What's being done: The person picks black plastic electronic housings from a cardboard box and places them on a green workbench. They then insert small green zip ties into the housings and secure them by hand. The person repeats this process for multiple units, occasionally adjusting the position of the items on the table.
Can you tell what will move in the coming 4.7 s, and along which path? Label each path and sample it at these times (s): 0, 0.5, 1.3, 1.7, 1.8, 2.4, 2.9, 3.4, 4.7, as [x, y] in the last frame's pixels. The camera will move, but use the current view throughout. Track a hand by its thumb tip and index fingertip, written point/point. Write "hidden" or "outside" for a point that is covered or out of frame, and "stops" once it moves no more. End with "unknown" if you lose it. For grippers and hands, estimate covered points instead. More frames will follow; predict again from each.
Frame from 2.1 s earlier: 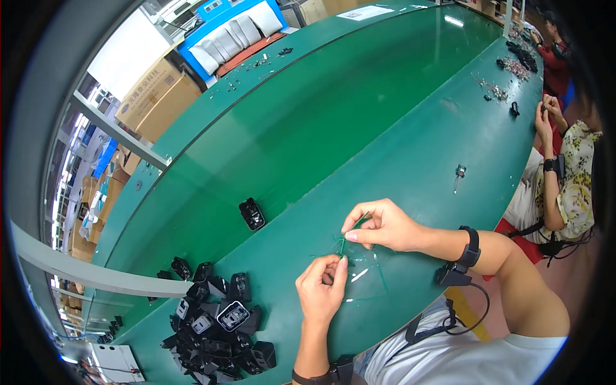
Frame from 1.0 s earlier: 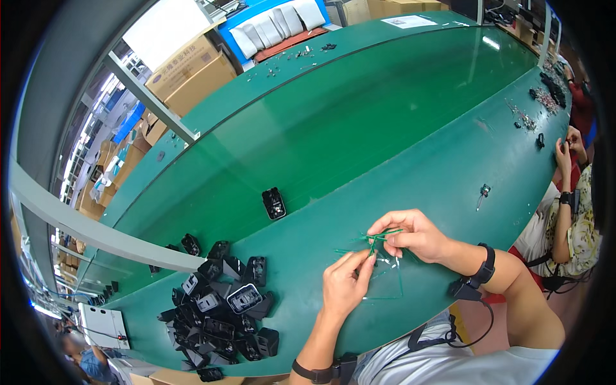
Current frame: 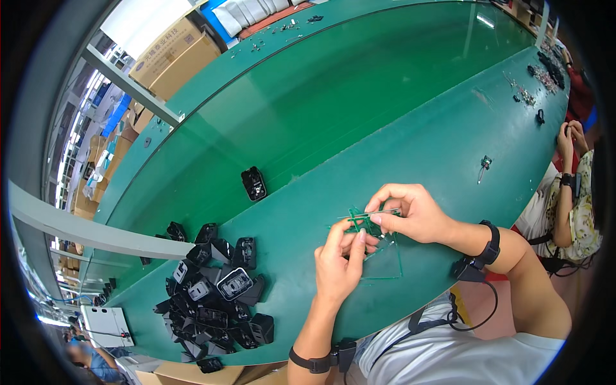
bunch of green zip ties: [364, 220] [357, 225] hidden hidden hidden hidden hidden [347, 232] [365, 207]
left hand: [362, 233]/[358, 219] [344, 236]/[347, 234] [343, 239]/[338, 236] [332, 234]/[330, 230] [329, 232]/[328, 227] [337, 231]/[333, 223] [328, 226]/[320, 217] [345, 235]/[338, 226] unknown
right hand: [375, 218]/[369, 211] [360, 230]/[354, 221] [343, 246]/[340, 238] [346, 234]/[341, 231] [345, 233]/[341, 230] [340, 233]/[338, 232] [341, 227]/[339, 222] [338, 232]/[340, 225] [358, 216]/[355, 209]

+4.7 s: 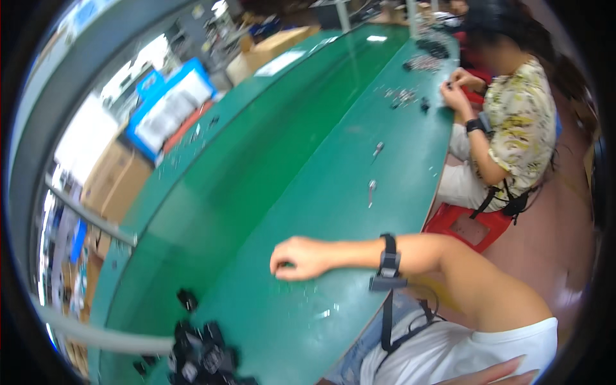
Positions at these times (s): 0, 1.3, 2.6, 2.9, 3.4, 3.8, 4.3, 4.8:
black plastic housing: hidden [186, 321] [259, 296] [264, 295] [265, 290] [265, 293] [265, 293] [269, 295]
small black component with red wire: [372, 186] [389, 182] [288, 297] [289, 300] [284, 294] [285, 300] hidden hidden
left hand: outside [192, 322]/[185, 327] [273, 307]/[266, 278] [275, 307]/[273, 275] [275, 303]/[266, 272] [275, 302]/[267, 273] [259, 291]/[254, 274] [265, 289]/[253, 278]
right hand: [283, 273]/[280, 269] [392, 188]/[386, 182] [290, 295]/[285, 294] [292, 298]/[286, 295] [290, 295]/[282, 292] [297, 306]/[280, 298] [288, 292]/[286, 298] [289, 286]/[285, 293]

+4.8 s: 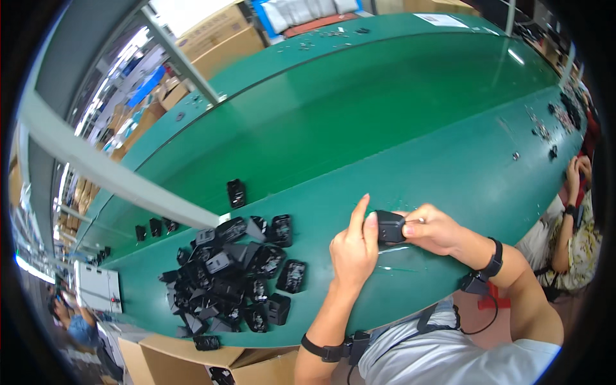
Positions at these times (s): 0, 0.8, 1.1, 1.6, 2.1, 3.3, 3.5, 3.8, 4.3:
black plastic housing: [388, 227] [290, 166] stops
black plastic housing: hidden hidden [314, 217] [361, 231] [381, 218] [393, 212] [391, 215] [385, 215] [385, 224]
small black component with red wire: [516, 156] [516, 156] [498, 156] [452, 157] [384, 210] [394, 224] [390, 228] [394, 228] hidden
left hand: [372, 216]/[363, 198] [301, 229]/[289, 221] [325, 215]/[308, 211] [359, 226]/[352, 218] [385, 240]/[366, 195] [374, 224]/[373, 195] [373, 224]/[368, 196] [375, 223]/[368, 202] [367, 212]/[362, 235]
right hand: [405, 227]/[392, 231] [347, 182]/[337, 164] [504, 160]/[502, 147] [439, 167]/[433, 163] [388, 213]/[387, 207] [401, 240]/[398, 226] [396, 243]/[393, 225] [395, 248]/[389, 228] [404, 221]/[388, 230]

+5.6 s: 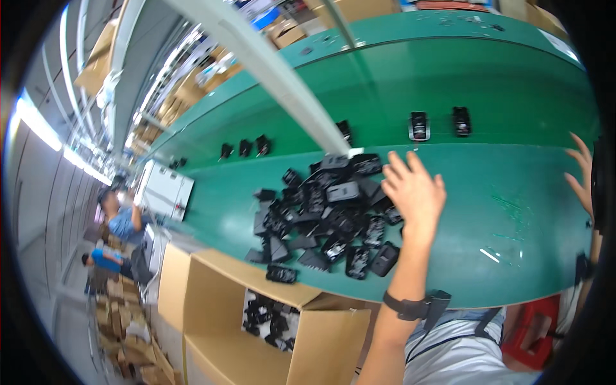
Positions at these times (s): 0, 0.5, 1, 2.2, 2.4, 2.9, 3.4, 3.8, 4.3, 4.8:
black plastic housing: hidden [441, 174] [496, 209] [497, 198] [494, 206] [499, 200] [496, 197] [494, 190] [496, 205] [500, 215]
small black component with red wire: hidden hidden [547, 177] [530, 186] [523, 202] [528, 200] [528, 201] [524, 203] [527, 204] [531, 206]
left hand: [428, 180]/[400, 159] [439, 196]/[430, 176] [493, 228]/[496, 198] [507, 216]/[505, 196] [498, 211]/[495, 190] [501, 216]/[502, 193] [498, 214]/[498, 192] [496, 209]/[495, 191] [494, 203]/[492, 192] [496, 203]/[495, 197]

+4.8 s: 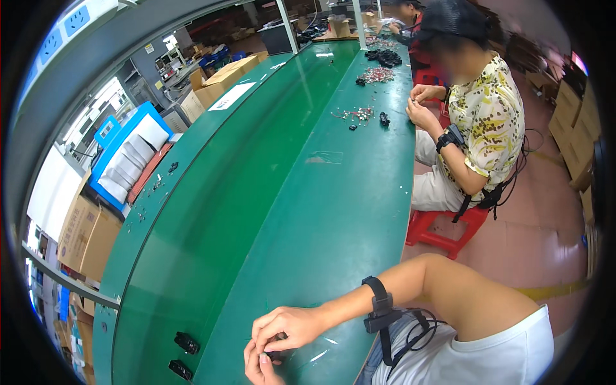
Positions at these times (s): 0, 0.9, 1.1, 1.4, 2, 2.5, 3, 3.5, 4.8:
black plastic housing: [272, 352] [259, 354] [261, 353] [264, 352] [258, 363] [249, 360] [252, 359] [253, 358] [257, 355]
left hand: [260, 352]/[261, 340] [299, 362]/[245, 345] [300, 361]/[247, 344] [304, 359]/[250, 342] [300, 363]/[245, 350] [292, 349]/[242, 343] [291, 345]/[240, 347] [291, 345]/[240, 347] [296, 344]/[249, 342]
right hand: [269, 350]/[263, 351] [280, 356]/[271, 355] [281, 355]/[271, 354] [281, 353]/[272, 351] [293, 366]/[266, 351] [277, 344]/[263, 337] [271, 337]/[262, 341] [272, 338]/[268, 344] [275, 339]/[275, 353]

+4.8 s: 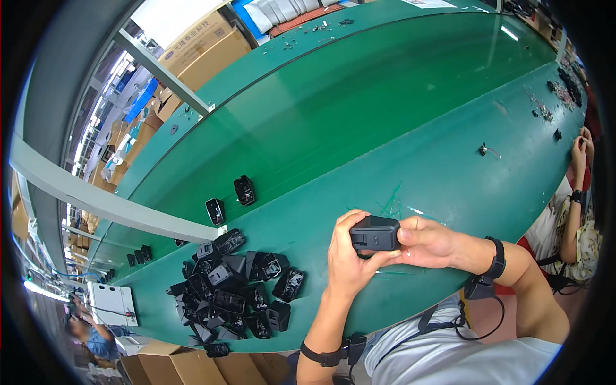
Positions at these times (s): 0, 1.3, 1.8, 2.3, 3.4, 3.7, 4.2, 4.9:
black plastic housing: [374, 234] [320, 154] [296, 173] stops
small black component with red wire: [483, 150] [483, 150] [483, 150] [483, 150] [483, 150] [476, 160] [465, 174] hidden
left hand: [397, 248]/[360, 214] [362, 194]/[347, 185] [367, 196]/[353, 187] [359, 209]/[347, 200] [328, 299]/[330, 296] [280, 319]/[285, 315] [267, 368]/[271, 361] [251, 340]/[254, 337]
right hand: [398, 229]/[378, 243] [348, 136]/[338, 127] unknown

